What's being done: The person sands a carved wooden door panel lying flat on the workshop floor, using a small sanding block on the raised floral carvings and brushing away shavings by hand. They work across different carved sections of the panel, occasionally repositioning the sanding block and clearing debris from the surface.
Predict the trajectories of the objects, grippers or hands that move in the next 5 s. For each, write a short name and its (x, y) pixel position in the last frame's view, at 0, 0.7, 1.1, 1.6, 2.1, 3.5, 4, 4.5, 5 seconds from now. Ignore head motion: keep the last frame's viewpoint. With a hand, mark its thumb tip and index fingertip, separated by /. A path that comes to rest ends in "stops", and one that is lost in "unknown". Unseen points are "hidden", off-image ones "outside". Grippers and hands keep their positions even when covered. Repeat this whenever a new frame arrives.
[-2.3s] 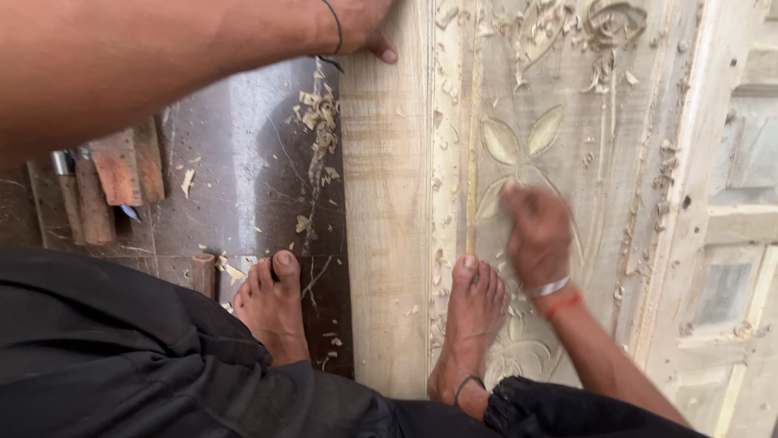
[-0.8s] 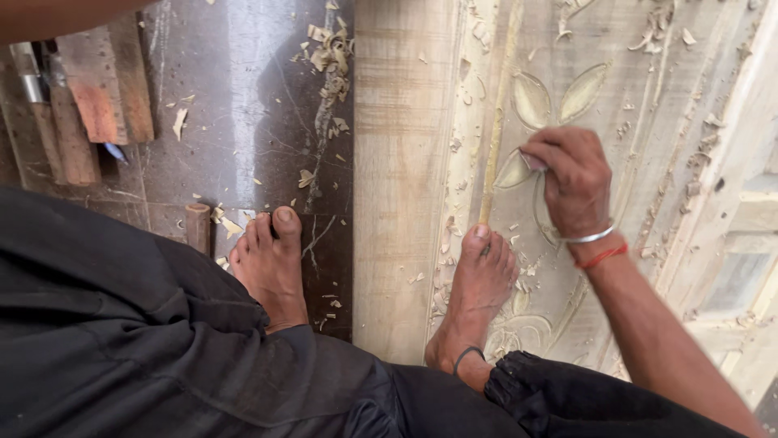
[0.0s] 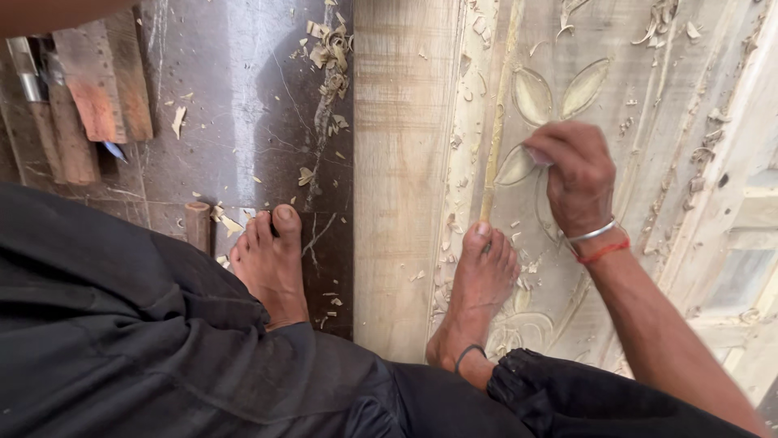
small folded piece of dark sandpaper: (539, 157) (517, 183) (537, 158) (512, 186) hidden hidden hidden (558, 178) (538, 193)
left hand: (288, 225)/(279, 207) (288, 220)/(273, 210) (290, 221)/(278, 209) (287, 219)/(270, 211) (294, 217)/(271, 209) (311, 207)/(278, 196) (421, 17)/outside outside (496, 192)/(482, 167)
right hand: (541, 162)/(524, 151) (537, 165)/(521, 154) (537, 163)/(521, 151) (526, 170)/(513, 161) (528, 171)/(512, 165) (535, 156)/(522, 150) (530, 163)/(517, 153) (557, 161)/(561, 162) (529, 183)/(538, 172)

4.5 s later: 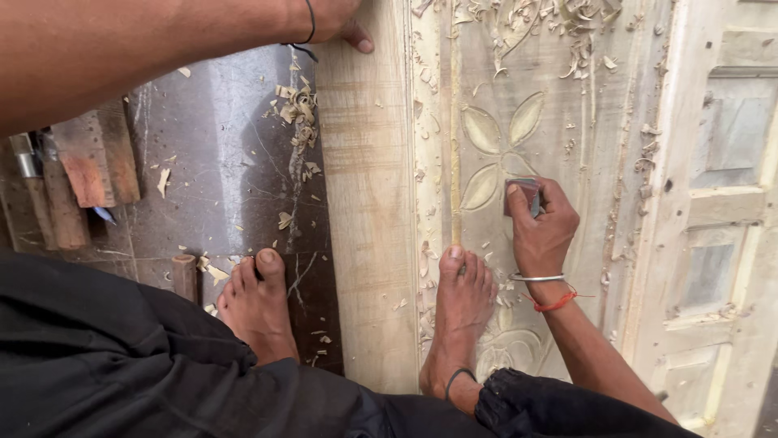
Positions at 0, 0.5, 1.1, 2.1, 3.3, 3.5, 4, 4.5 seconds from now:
small folded piece of dark sandpaper: (521, 197) (506, 213) (452, 204) (464, 184) (466, 206) (464, 208) (458, 214) hidden
left hand: (391, 53)/(366, 20) (467, 216)/(452, 195) (462, 208)/(440, 211) (475, 183)/(460, 193) (471, 205)/(455, 210) (468, 208)/(456, 207) (456, 219)/(451, 211) (448, 220)/(456, 208)
right hand: (518, 182)/(523, 182) (496, 205)/(504, 194) (525, 219)/(523, 202) (552, 200)/(547, 191) stops

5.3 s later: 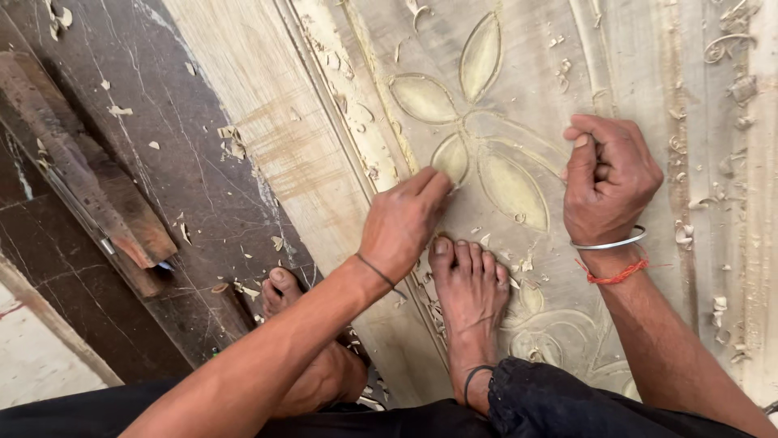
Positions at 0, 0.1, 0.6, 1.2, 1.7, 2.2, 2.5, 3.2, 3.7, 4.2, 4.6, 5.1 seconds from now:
small folded piece of dark sandpaper: hidden hidden (463, 167) hidden hidden (465, 195) (430, 197) (549, 216) (523, 195) (522, 202) (527, 184) (536, 184)
left hand: (451, 194)/(447, 185) (453, 192)/(446, 185) (459, 178)/(445, 177) (455, 185)/(453, 172) (446, 200)/(447, 185) (444, 211)/(447, 198) (426, 200)/(422, 190) (499, 204)/(514, 177) (466, 66)/(455, 50) (466, 60)/(463, 38) (470, 59)/(467, 30) (470, 60)/(470, 30)
right hand: (588, 131)/(575, 121) (588, 134)/(576, 121) (589, 133)/(577, 121) (587, 130)/(575, 123) (587, 132)/(573, 123) (587, 134)/(574, 123) (588, 131)/(576, 120) (528, 212)/(527, 203) (509, 189)/(520, 192) (506, 173)/(520, 181) (510, 166)/(521, 171) (519, 157)/(542, 171)

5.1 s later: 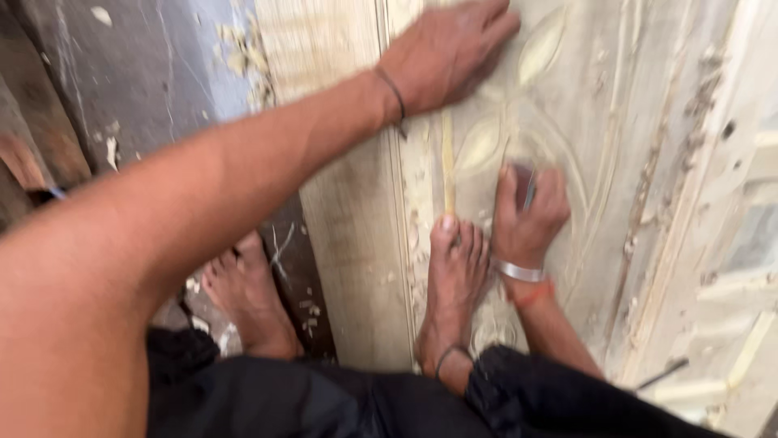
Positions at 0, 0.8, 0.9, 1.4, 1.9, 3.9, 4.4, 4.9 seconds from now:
small folded piece of dark sandpaper: (523, 185) (528, 150) (527, 185) (522, 173) (526, 215) (531, 227) (514, 204) (523, 220)
left hand: (493, 56)/(503, 27) (492, 52)/(503, 26) (493, 53)/(507, 26) (494, 51)/(503, 26) (492, 49)/(495, 30) (487, 45)/(494, 24) (482, 41)/(486, 21) unknown
right hand: (513, 158)/(530, 174) (513, 150)/(530, 166) (512, 154)/(529, 168) (512, 176)/(524, 185) (510, 192)/(518, 192) (517, 215)/(520, 209) stops

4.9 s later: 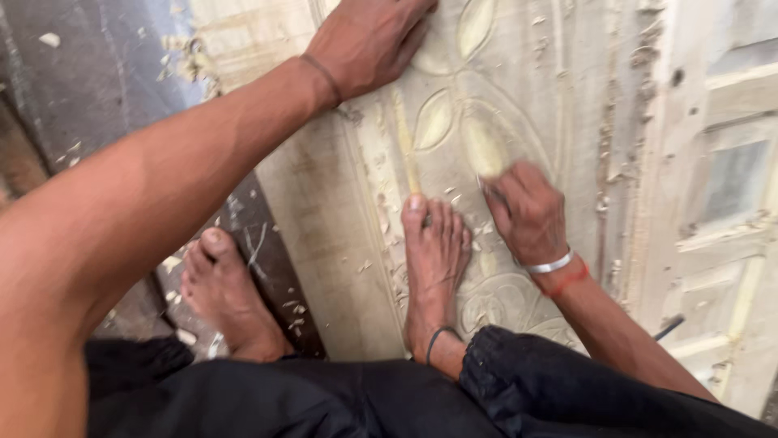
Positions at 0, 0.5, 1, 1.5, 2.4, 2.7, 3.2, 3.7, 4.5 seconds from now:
small folded piece of dark sandpaper: (496, 193) (552, 180) (524, 197) (526, 182) (489, 134) (494, 140) (487, 125) (488, 139) (509, 160)
right hand: (489, 188)/(490, 183) (537, 178)/(542, 173) (513, 190)/(521, 184) (512, 165)/(515, 161) (499, 147)/(486, 127) (500, 145)/(490, 124) (497, 134)/(490, 118) (490, 134)/(484, 120) (504, 145)/(498, 125)

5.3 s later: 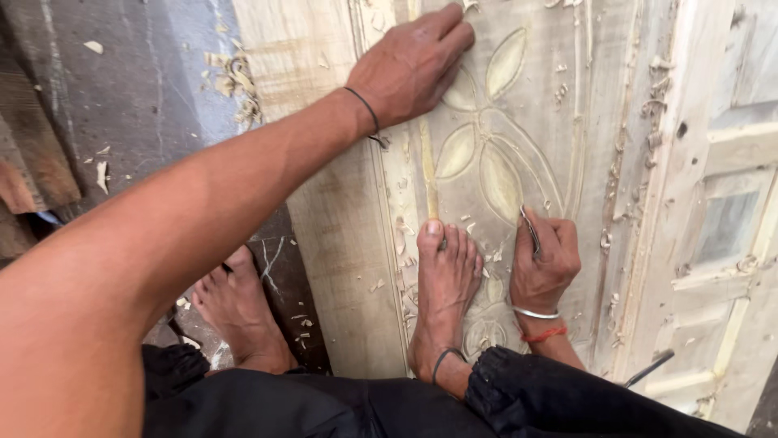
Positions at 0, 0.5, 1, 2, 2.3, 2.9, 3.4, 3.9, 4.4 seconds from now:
small folded piece of dark sandpaper: (530, 229) (528, 243) (532, 234) (480, 123) (473, 81) (475, 96) (483, 85) (471, 100) (484, 61)
left hand: (456, 59)/(457, 42) (459, 56)/(458, 42) (458, 52)/(458, 37) (487, 122)/(475, 104) (482, 90)/(468, 79) (488, 98)/(474, 98) (492, 90)/(472, 92) (492, 86)/(470, 95) (497, 64)/(473, 77)
right hand: (523, 217)/(528, 203) (521, 232)/(525, 225) (520, 223)/(529, 223) (468, 165)/(495, 126) (554, 117)/(558, 107) (546, 120)/(547, 114) stops

